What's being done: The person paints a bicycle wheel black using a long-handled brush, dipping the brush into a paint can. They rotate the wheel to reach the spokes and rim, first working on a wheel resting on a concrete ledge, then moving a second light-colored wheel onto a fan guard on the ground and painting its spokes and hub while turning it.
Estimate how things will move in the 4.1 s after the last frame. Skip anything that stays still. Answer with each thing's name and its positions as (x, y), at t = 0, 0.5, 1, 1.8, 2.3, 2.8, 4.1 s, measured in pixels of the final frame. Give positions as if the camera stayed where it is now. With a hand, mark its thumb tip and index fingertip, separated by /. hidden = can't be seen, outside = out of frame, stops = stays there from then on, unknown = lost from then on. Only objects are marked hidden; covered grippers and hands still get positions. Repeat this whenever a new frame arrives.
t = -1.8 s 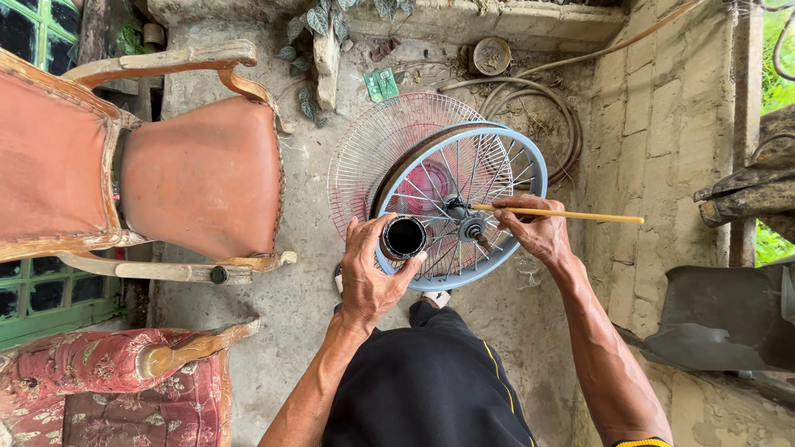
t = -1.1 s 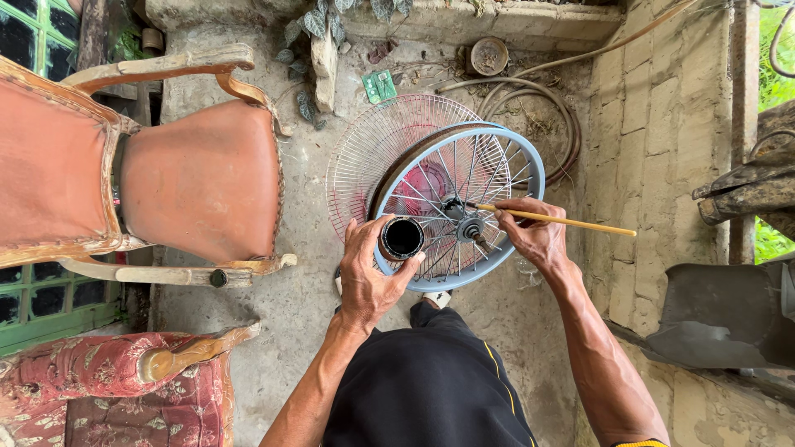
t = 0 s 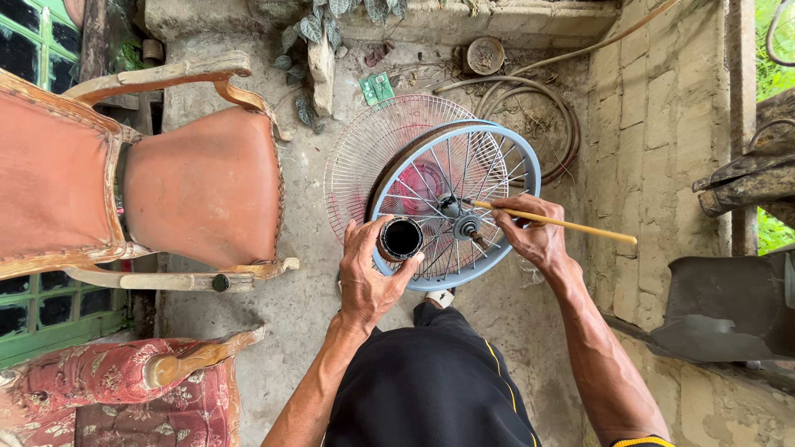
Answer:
long wooden paintbrush: (549, 221) (539, 226) (538, 224) (542, 224) (519, 256) (493, 252) (500, 242)
left hand: (420, 257)/(391, 216) (419, 259)/(389, 220) (420, 260)/(390, 221) (424, 259)/(394, 220) (419, 259)/(395, 214) (403, 258)/(386, 212) (403, 250)/(384, 206)
right hand: (494, 210)/(492, 199) (489, 211)/(489, 203) (489, 210)/(487, 204) (494, 210)/(493, 201) (481, 228)/(482, 220) (464, 224)/(467, 216) (466, 227)/(464, 217)

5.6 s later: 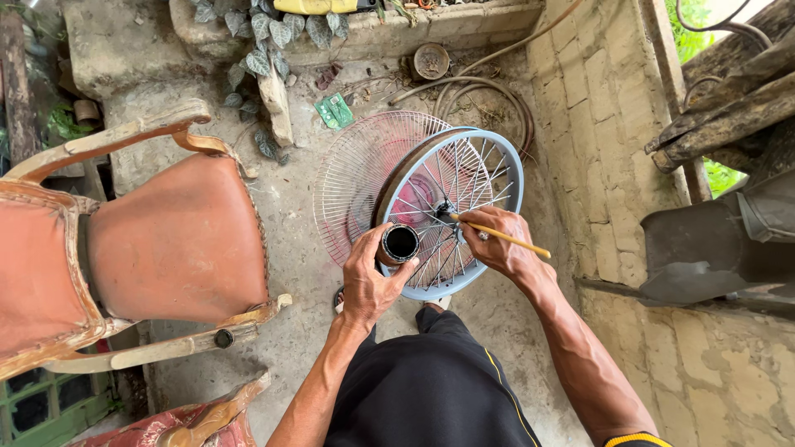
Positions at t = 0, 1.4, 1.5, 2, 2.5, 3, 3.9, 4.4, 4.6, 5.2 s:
small can of black paint: (397, 245) (403, 247) (403, 247) (404, 247) (403, 246) (414, 248) (409, 242) (396, 243) stops
long wooden paintbrush: (498, 233) (488, 212) (482, 211) (466, 196) (586, 248) (553, 272) (574, 280) (586, 289) (582, 281) (552, 205)
left hand: (416, 260)/(389, 223) (418, 264)/(393, 226) (418, 265)/(394, 226) (419, 265)/(394, 227) (419, 264)/(395, 228) (429, 266)/(407, 229) (429, 259)/(402, 222) (415, 259)/(386, 225) stops
right hand: (463, 224)/(460, 217) (463, 219)/(454, 213) (461, 217)/(453, 213) (457, 204)/(451, 209) (483, 239)/(479, 231) (463, 262)/(460, 251) (505, 258)/(501, 255) (540, 260)/(537, 250) (537, 252)/(534, 242) (503, 208)/(500, 201)

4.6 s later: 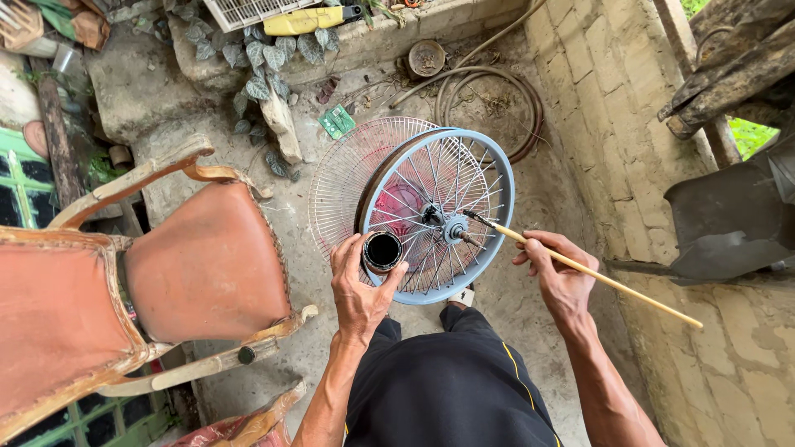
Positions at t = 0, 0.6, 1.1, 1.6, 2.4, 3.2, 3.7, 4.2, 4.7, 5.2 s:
long wooden paintbrush: (581, 268) (543, 191) (511, 199) (501, 209) (504, 216) (506, 209) (512, 217) (516, 211) (518, 212) (527, 207)
right hand: (530, 242)/(528, 232) (493, 200)/(490, 193) (469, 207)/(464, 198) (465, 211)/(461, 205) (466, 214)/(460, 206) (465, 209)/(461, 202) (467, 214)/(464, 207) (469, 211)/(467, 205) (469, 211)/(467, 205) (478, 208)/(477, 201)

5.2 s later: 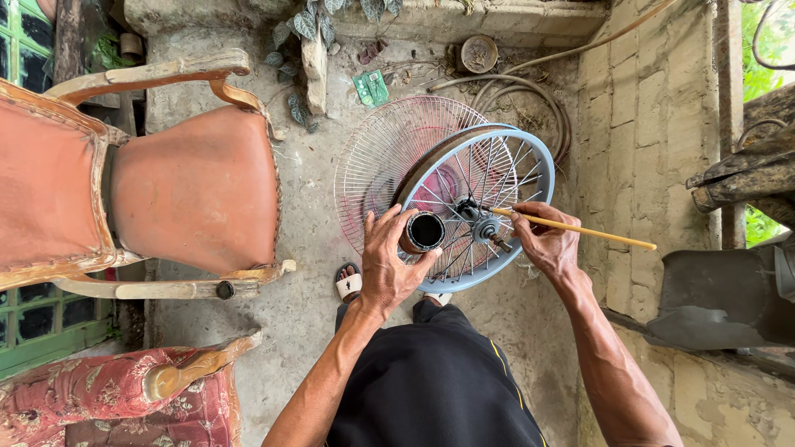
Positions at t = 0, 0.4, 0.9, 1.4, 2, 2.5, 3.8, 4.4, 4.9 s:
small can of black paint: (422, 232) (421, 233) (421, 234) (418, 235) (413, 235) (414, 233) (416, 209) (431, 188) (428, 185)
long wooden paintbrush: (565, 226) (556, 228) (565, 232) (563, 235) (553, 231) (555, 232) (534, 252) (551, 227) (557, 216)
left hand: (438, 252)/(415, 212) (437, 253)/(413, 214) (436, 254)/(413, 213) (434, 255)/(411, 214) (431, 254)/(407, 215) (430, 251)/(408, 213) (434, 229)/(409, 189) (447, 209)/(429, 171) (444, 204)/(425, 166)
right hand: (516, 213)/(516, 206) (509, 214)/(509, 207) (516, 214)/(517, 207) (519, 211)/(519, 203) (515, 207)/(516, 200) (518, 205)/(519, 196) (506, 222)/(506, 212) (514, 204)/(515, 195) (521, 191)/(522, 182)

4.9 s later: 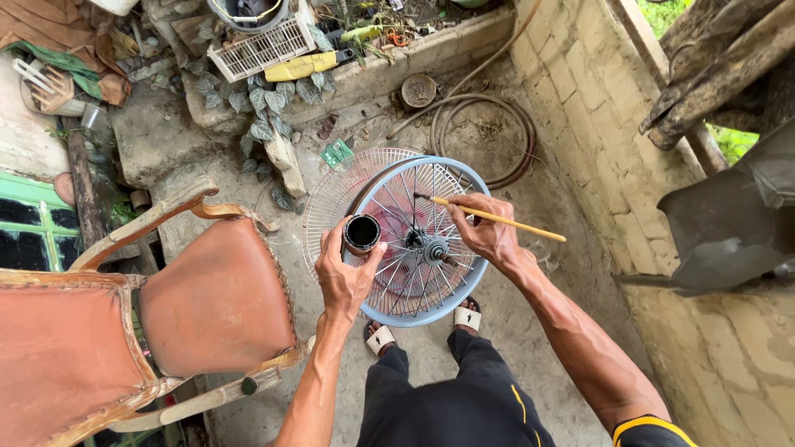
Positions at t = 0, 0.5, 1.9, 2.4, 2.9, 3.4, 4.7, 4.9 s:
small can of black paint: (361, 233) (357, 235) (353, 233) (353, 235) (352, 235) (353, 234) (385, 240) (384, 239)
long wooden paintbrush: (489, 216) (486, 232) (486, 225) (494, 218) (489, 222) (489, 218) (470, 229) (471, 232)
left hand: (383, 244)/(352, 218) (377, 249)/(345, 220) (376, 244)/(346, 218) (377, 243)/(343, 215) (376, 243)/(343, 214) (377, 242)/(343, 212) (403, 254)/(372, 221) (403, 255)/(372, 222)
right hand: (448, 206)/(446, 198) (441, 209)/(442, 200) (438, 205)/(435, 195) (442, 199)/(440, 188) (433, 199)/(430, 187) (435, 192)/(435, 180) (413, 246)/(415, 238) (412, 247)/(414, 239)

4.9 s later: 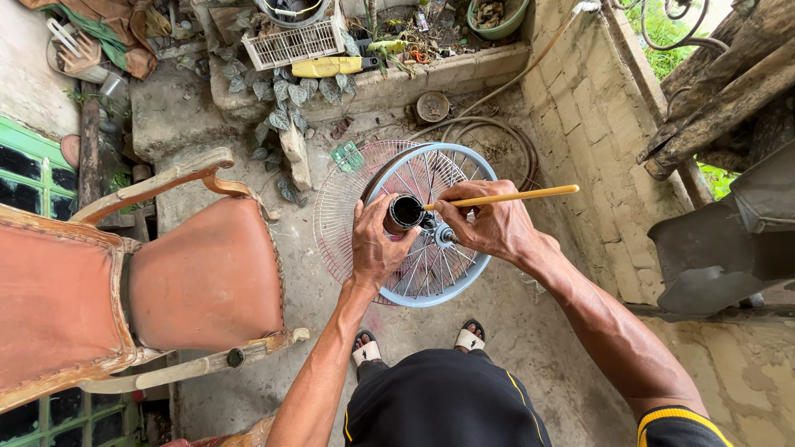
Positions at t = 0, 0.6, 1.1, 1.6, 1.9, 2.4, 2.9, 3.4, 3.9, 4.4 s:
small can of black paint: (404, 212) (397, 212) (383, 212) stops
long wooden paintbrush: (494, 199) (530, 205) (546, 226) (494, 216) (489, 217) (489, 224) (490, 233) (490, 231) (490, 238) (495, 223)
left hand: (419, 230)/(395, 194) (414, 229)/(389, 194) (403, 226)/(375, 195) stops
right hand: (439, 207)/(441, 201) (475, 198)/(472, 206) (501, 200)/(497, 193) (462, 190)/(464, 174) (457, 191)/(458, 176) (455, 194)/(455, 182) (453, 202)/(453, 190) (454, 203)/(453, 192) (453, 216)/(453, 205) (459, 202)/(455, 194)

